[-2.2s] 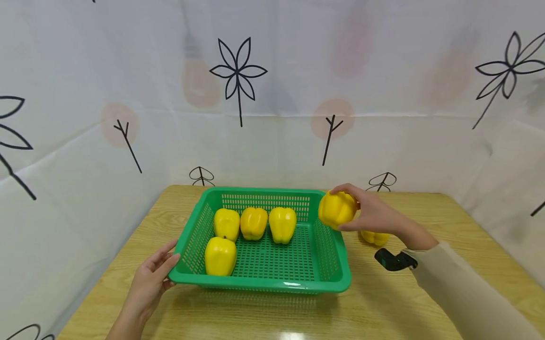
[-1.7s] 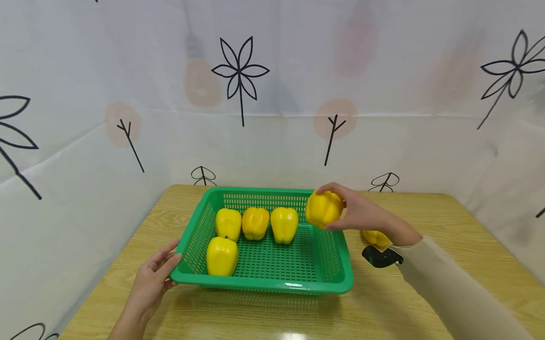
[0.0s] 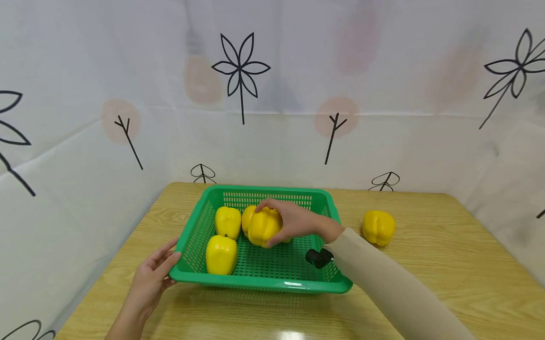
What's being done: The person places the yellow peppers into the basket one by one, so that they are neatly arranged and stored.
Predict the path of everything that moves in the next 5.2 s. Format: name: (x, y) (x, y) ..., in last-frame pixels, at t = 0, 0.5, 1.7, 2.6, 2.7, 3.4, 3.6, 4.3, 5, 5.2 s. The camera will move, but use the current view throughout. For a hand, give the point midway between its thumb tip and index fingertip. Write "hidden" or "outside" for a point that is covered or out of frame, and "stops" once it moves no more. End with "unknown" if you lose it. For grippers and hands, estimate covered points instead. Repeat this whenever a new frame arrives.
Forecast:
yellow bell pepper: (264, 228) (256, 240) (254, 255) stops
right hand: (267, 230) (259, 244) (267, 242) (301, 227) (307, 226) (350, 221) (358, 222) (379, 233) (385, 234) (384, 234)

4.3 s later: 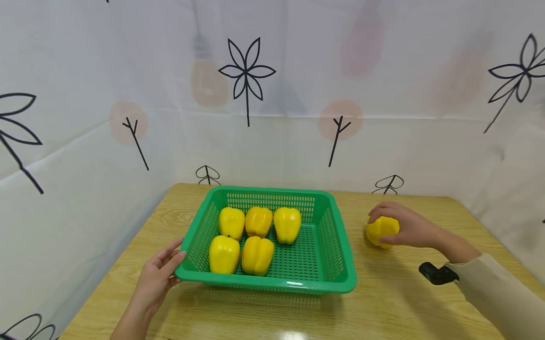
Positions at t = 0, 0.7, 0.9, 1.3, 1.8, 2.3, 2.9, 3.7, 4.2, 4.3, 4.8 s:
yellow bell pepper: (382, 231) (382, 230) (382, 229) (381, 229) (382, 229) (383, 225) (379, 221) (354, 221) (330, 222) (326, 222) (307, 227)
right hand: (382, 235) (389, 237) (388, 237) (386, 237) (387, 238) (389, 235) (388, 231) (363, 232) (341, 233) (336, 233) (315, 236)

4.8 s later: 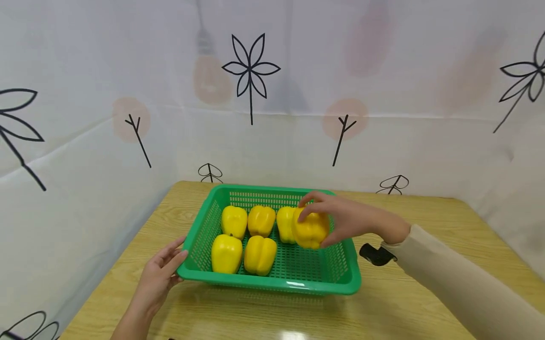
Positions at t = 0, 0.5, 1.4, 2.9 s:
yellow bell pepper: (311, 228) (293, 237) (289, 256) (291, 257)
right hand: (318, 237) (301, 246) (297, 264) (305, 237)

